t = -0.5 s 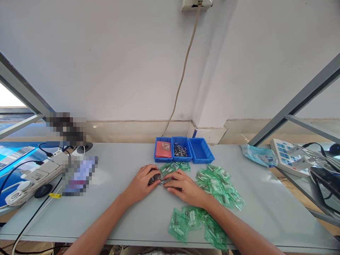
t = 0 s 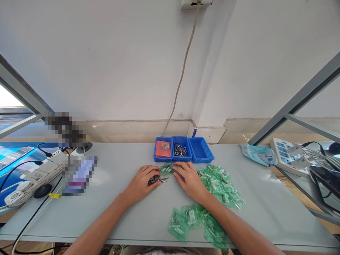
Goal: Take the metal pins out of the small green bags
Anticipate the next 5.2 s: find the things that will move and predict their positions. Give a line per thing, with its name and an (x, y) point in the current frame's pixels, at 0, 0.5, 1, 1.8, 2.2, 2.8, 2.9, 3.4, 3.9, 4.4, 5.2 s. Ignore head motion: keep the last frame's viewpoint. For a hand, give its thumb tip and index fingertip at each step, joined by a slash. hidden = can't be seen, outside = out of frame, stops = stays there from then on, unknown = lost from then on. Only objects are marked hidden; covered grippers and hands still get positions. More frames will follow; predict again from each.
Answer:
pile of metal pins: (154, 180) (154, 180) (154, 180) (153, 181) (152, 184) (151, 184) (152, 184) (144, 182) (146, 181) (154, 179) (158, 178)
small green bag: (166, 169) (167, 169) (167, 169) (171, 172) (172, 173) (172, 173) (172, 173) (177, 173) (179, 173) (181, 169) (181, 169)
small green bag: hidden hidden hidden (181, 176) (183, 178) (184, 182) stops
left hand: (160, 181)/(161, 177) (160, 181)/(161, 177) (160, 181)/(161, 175) (163, 185)/(166, 178) (165, 189)/(169, 183) (165, 189)/(166, 184) (165, 188)/(166, 182) (174, 192)/(176, 182) (169, 190)/(169, 181) (162, 180)/(160, 169) (165, 181)/(165, 172)
right hand: (177, 173)/(170, 168) (176, 172)/(173, 163) (178, 171)/(176, 166) (186, 169)/(178, 166) (183, 167)/(182, 168) (187, 169)/(185, 170) (187, 169)/(185, 170) (183, 166)/(178, 163) (178, 168)/(174, 169) (181, 165)/(181, 166) (185, 162)/(186, 165)

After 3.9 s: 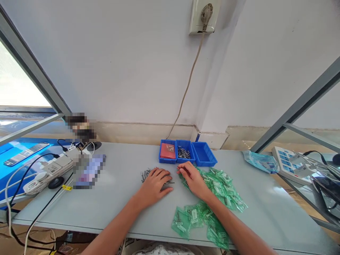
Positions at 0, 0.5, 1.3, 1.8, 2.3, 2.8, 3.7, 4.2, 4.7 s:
pile of metal pins: (152, 178) (159, 177) (162, 178) stops
left hand: (173, 189)/(173, 181) (166, 179)/(165, 169) (169, 180)/(169, 172) (168, 179)/(170, 176) (168, 179)/(170, 175) (169, 178)/(171, 175) (168, 176)/(170, 175) stops
right hand: (182, 168)/(178, 169) (185, 165)/(184, 166) (189, 162)/(190, 166) (188, 163)/(186, 168) (184, 166)/(185, 167) (183, 164)/(180, 167) (185, 164)/(186, 165) stops

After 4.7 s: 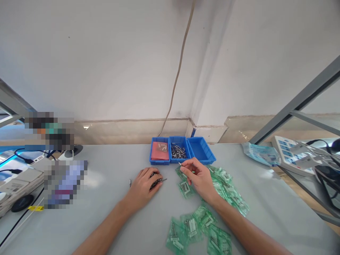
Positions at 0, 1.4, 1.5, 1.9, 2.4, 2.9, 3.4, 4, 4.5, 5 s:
metal pin: (180, 164) (178, 167) (179, 165) (180, 165) (184, 164) (166, 179) (165, 182) (167, 183) (168, 182) (170, 175)
right hand: (182, 167)/(183, 167) (181, 169)/(180, 170) (182, 167)/(180, 170) (182, 167)/(181, 169) (185, 161)/(183, 168) (171, 188)/(167, 187) (171, 186)/(165, 186) (172, 181)/(171, 184) (176, 180)/(174, 184) (178, 174)/(171, 176)

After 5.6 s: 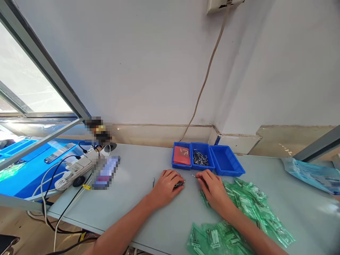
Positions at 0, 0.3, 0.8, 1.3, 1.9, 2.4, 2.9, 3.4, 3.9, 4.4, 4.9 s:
metal pin: (194, 176) (197, 177) (201, 172) (206, 168) (208, 168) (205, 167) (204, 171) (202, 171) (207, 169) (204, 169) (202, 171)
left hand: (184, 187)/(184, 183) (182, 184)/(182, 183) (182, 183)/(181, 181) (181, 182)/(181, 181) (181, 182)/(182, 182) (181, 182)/(181, 182) (181, 182)/(180, 182) (181, 181)/(180, 181) (180, 181)/(180, 182) stops
right hand: (201, 179)/(196, 179) (201, 178)/(197, 178) (203, 175)/(200, 175) (208, 172)/(204, 172) (210, 171)/(206, 171) (207, 171)/(205, 172) (205, 174)/(203, 173) (204, 174)/(203, 174) (210, 170)/(205, 172) (207, 172)/(204, 172) (205, 172)/(204, 178)

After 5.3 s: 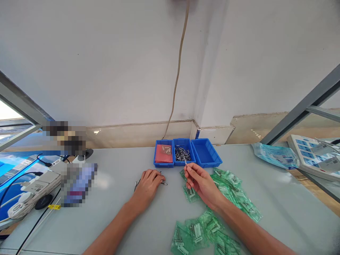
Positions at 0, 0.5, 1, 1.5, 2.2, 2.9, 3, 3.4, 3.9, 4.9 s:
metal pin: (186, 164) (186, 164) (185, 165) (184, 166) (182, 173) (182, 173) (183, 173) (184, 166) (183, 168) (185, 166)
left hand: (160, 180)/(165, 181) (161, 180)/(164, 181) (158, 176)/(162, 173) (153, 171)/(153, 168) (146, 167)/(146, 164) (148, 168)/(148, 166) (147, 167)/(148, 165) (148, 168)/(148, 169) (147, 168)/(147, 171) (150, 169)/(152, 168)
right hand: (189, 167)/(186, 170) (188, 168)/(188, 170) (186, 169)/(186, 171) (185, 170)/(185, 171) (185, 175)/(184, 176) (184, 175)/(183, 177) (184, 174)/(183, 176) (187, 169)/(185, 175) (186, 170)/(184, 175) (187, 167)/(183, 163)

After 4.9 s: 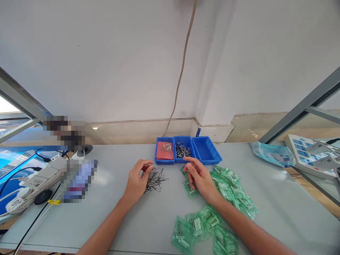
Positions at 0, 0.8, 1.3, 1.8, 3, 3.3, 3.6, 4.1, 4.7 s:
metal pin: (186, 163) (171, 187) (171, 181) (178, 173) (183, 170) (183, 169) (183, 169) (183, 170) (180, 170)
left hand: (151, 166)/(153, 165) (169, 183)/(166, 179) (166, 180)/(164, 177) (155, 169)/(158, 169) (146, 162)/(148, 161) (146, 162)/(148, 162) (147, 163)/(149, 163) (146, 166)/(150, 164) (145, 166)/(150, 164)
right hand: (188, 163)/(184, 160) (174, 187)/(173, 189) (177, 180)/(178, 183) (180, 174)/(182, 174) (186, 166)/(185, 171) (186, 167)/(185, 172) (186, 167)/(185, 173) (186, 168)/(183, 173) (183, 172)/(180, 171)

